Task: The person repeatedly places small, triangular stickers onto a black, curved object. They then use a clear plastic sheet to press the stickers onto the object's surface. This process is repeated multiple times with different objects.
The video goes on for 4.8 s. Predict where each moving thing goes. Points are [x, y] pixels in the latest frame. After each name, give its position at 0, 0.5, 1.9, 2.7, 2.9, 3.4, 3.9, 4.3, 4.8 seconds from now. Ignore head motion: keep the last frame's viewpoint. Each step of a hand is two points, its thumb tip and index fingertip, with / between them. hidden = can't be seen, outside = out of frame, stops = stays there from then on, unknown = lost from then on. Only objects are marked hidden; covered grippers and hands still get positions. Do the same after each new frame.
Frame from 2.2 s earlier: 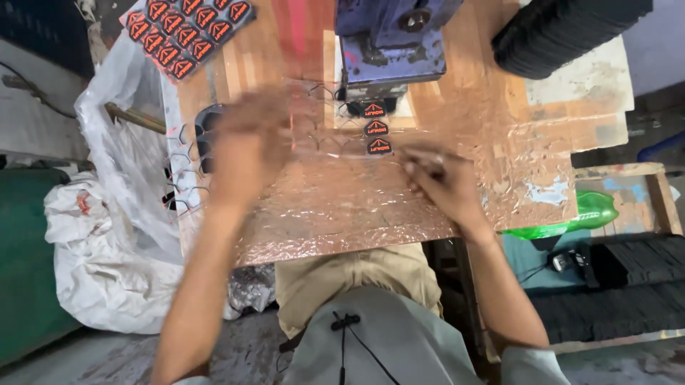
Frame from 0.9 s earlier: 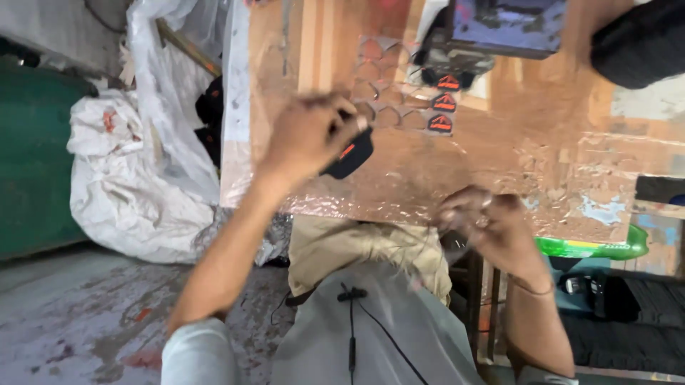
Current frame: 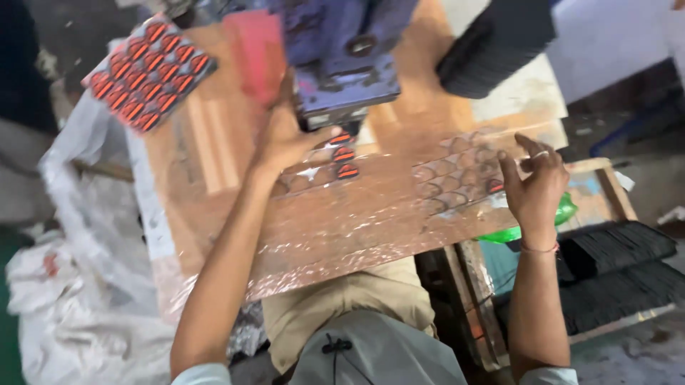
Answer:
clear sheet with orange stickers: [458, 174] [458, 174] [465, 174] [302, 128] [303, 120] [295, 118] [288, 123] stops
clear sheet with orange stickers: [310, 158] [277, 200] [187, 226] stops
black curved fabric piece: [334, 126] [291, 144] [187, 173] stops
black curved fabric piece: [516, 24] [515, 17] [334, 132] stops
left hand: [337, 130]/[291, 68] [285, 178]/[274, 148] [325, 178]/[312, 140] [328, 176]/[318, 140] [331, 176]/[321, 139] [338, 177]/[321, 136] [339, 176]/[317, 135] stops
right hand: [501, 156]/[518, 137] [522, 56]/[532, 37] [489, 180]/[524, 158] [351, 135]/[346, 121] [362, 122]/[363, 112] [342, 123]/[346, 125] [349, 142]/[367, 118] [346, 171]/[350, 134] [344, 169]/[351, 132]

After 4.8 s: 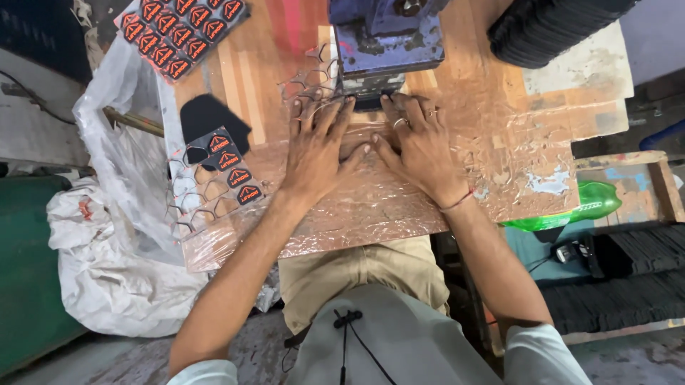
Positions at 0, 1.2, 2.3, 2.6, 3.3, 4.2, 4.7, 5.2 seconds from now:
clear sheet with orange stickers: [321, 79] [321, 79] [321, 79] [321, 79] [301, 138] [212, 153] stops
clear sheet with orange stickers: [212, 182] [248, 237] [471, 157] [479, 152] [513, 157] [513, 157] [516, 156] [319, 141]
black curved fabric piece: [214, 126] [248, 191] [126, 168] hidden hidden hidden hidden hidden
black curved fabric piece: [367, 101] [372, 101] [372, 101] [372, 101] [333, 143] [238, 144] stops
black curved fabric piece: hidden outside outside outside outside [373, 95] [375, 94] [382, 95]
left hand: [367, 149]/[348, 99] [266, 205]/[244, 174] [133, 171]/[106, 151] [344, 154]/[332, 115] [322, 184]/[331, 169] [362, 140]/[351, 95] [362, 144]/[353, 101] [363, 148]/[354, 104]
right hand: [375, 140]/[388, 100] [395, 212]/[396, 194] [535, 139]/[533, 132] [532, 128]/[537, 113] [589, 34]/[607, 7] [381, 148]/[389, 104] [541, 168]/[582, 152] [376, 141]/[367, 125]

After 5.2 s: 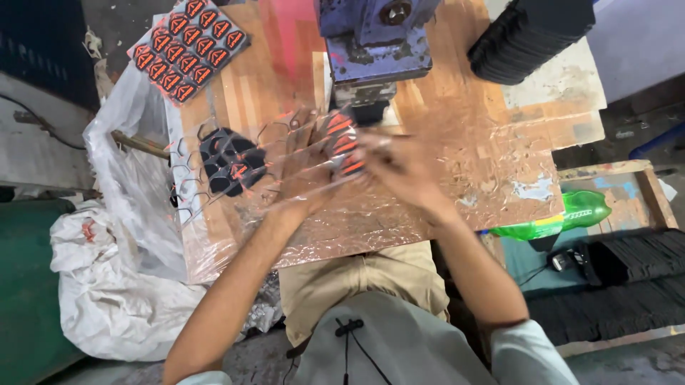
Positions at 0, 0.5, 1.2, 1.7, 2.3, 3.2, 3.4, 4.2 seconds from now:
clear sheet with orange stickers: [210, 171] [210, 171] [210, 171] [209, 170] [280, 221] [369, 268] hidden hidden
clear sheet with orange stickers: [308, 155] [330, 115] [327, 116] [323, 112] [323, 112] [323, 112] [323, 112] [337, 108]
full sheet of orange stickers: [188, 49] [188, 49] [188, 49] [188, 49] [188, 49] [188, 49] [183, 47] [495, 168]
black curved fabric piece: [232, 161] [232, 161] [232, 161] [238, 162] [298, 192] [166, 186] [140, 195] hidden
left hand: [352, 162]/[342, 121] [351, 156]/[344, 116] [351, 156]/[343, 117] [237, 141]/[212, 106] [282, 164]/[270, 165] [198, 181]/[187, 164] [222, 106]/[181, 66] [347, 104]/[311, 38]
right hand: [363, 154]/[354, 139] [374, 129]/[378, 115] [373, 128]/[377, 113] [407, 185]/[405, 173] [303, 189]/[293, 169] [360, 274]/[351, 257] [398, 201]/[401, 191] [523, 147]/[560, 124]

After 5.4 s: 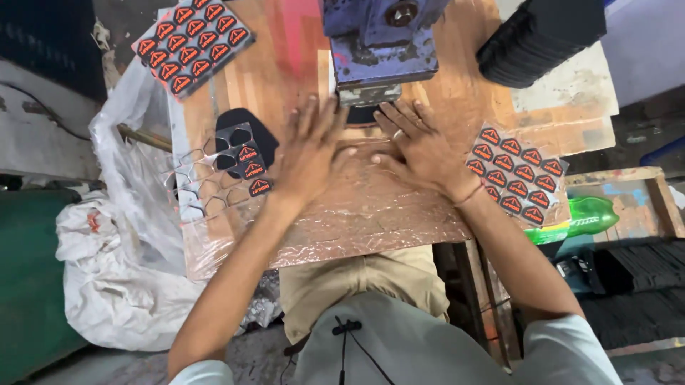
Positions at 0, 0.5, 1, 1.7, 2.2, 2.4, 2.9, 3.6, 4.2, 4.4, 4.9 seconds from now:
clear sheet with orange stickers: [219, 173] [219, 173] [219, 173] [219, 173] [219, 173] [190, 194] [321, 215] [453, 198] [476, 173] [495, 166] [495, 166]
full sheet of orange stickers: [514, 174] [514, 174] [414, 167] [408, 126] [409, 131] [403, 134] [403, 134] [403, 134] [403, 134] [409, 125] [309, 194]
black curved fabric piece: [246, 139] [246, 139] [246, 139] [246, 139] [246, 139] [200, 161] [328, 185] [256, 195] hidden hidden hidden
black curved fabric piece: [362, 112] [369, 116] [371, 119] [361, 113] [361, 120] [361, 120] [361, 120] [361, 120] [361, 120] [367, 106] [256, 158]
left hand: [350, 150]/[335, 105] [354, 158]/[347, 120] [351, 159]/[349, 123] [361, 160]/[354, 122] [316, 157]/[300, 127] [204, 179]/[179, 171] [331, 181]/[341, 169] [256, 195]/[241, 160] [323, 132]/[290, 87] [378, 110]/[356, 63] [267, 181]/[260, 166]
right hand: [376, 163]/[381, 116] [440, 176]/[462, 144] [439, 164]/[443, 143] [428, 121]/[436, 109] [440, 148]/[447, 125] [458, 181]/[466, 161] [342, 197]/[342, 181] [499, 165]/[497, 162] [527, 152]/[528, 145] [566, 130]/[591, 111] [596, 57]/[601, 40]

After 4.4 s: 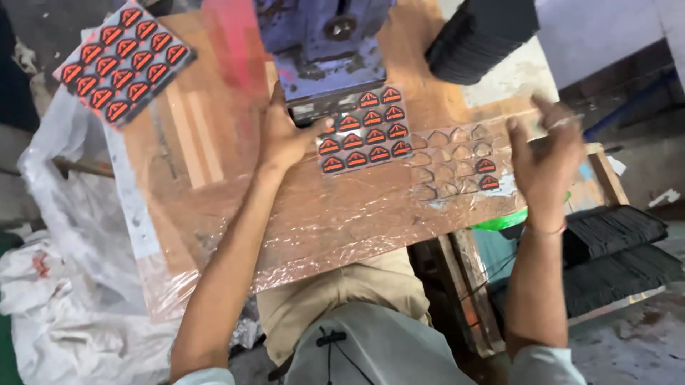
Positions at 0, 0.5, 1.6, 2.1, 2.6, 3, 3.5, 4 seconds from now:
clear sheet with orange stickers: [455, 163] [455, 163] [455, 163] [450, 181] [291, 139] [292, 154] [286, 125] [281, 123]
full sheet of orange stickers: [364, 133] [271, 216] [194, 218] stops
black curved fabric piece: [319, 118] [209, 185] [141, 187] stops
black curved fabric piece: [505, 13] [502, 23] [321, 126] stops
left hand: [331, 120]/[302, 74] [224, 207]/[215, 192] [318, 174]/[304, 133] [316, 177]/[304, 139] [317, 175]/[308, 136] [321, 178]/[308, 138] [313, 167]/[301, 138] [313, 167]/[303, 135]
right hand: [512, 123]/[532, 102] [529, 53]/[531, 38] [339, 169]/[342, 133] [491, 199]/[489, 191] [349, 140]/[345, 122] [351, 150]/[341, 135] [338, 135]/[342, 124] [333, 136]/[336, 125]

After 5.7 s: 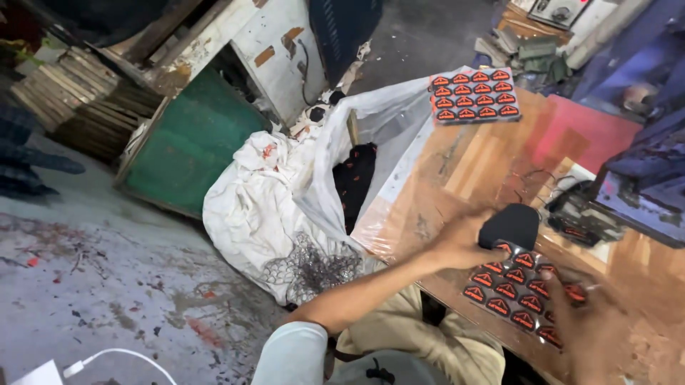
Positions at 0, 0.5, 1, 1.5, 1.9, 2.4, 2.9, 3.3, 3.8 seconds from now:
clear sheet with orange stickers: [541, 205] [541, 205] [541, 205] [555, 211] [530, 223] [438, 177] [425, 179] stops
full sheet of orange stickers: [524, 294] [572, 328] [623, 363] outside outside outside outside outside outside
black curved fabric piece: [510, 230] [501, 232] [369, 159] hidden hidden hidden hidden hidden hidden
black curved fabric piece: [573, 222] [573, 222] [573, 222] [574, 245] [555, 241] [453, 179] [447, 178] stops
black curved fabric piece: hidden hidden hidden outside outside [536, 278] [563, 235] stops
left hand: [504, 261]/[503, 228] [500, 261]/[515, 209] [385, 166]/[358, 133] [538, 249]/[568, 243] [520, 251]/[543, 247] [449, 226]/[455, 194] [532, 256]/[550, 221] [534, 257]/[552, 223] [531, 259]/[550, 228]

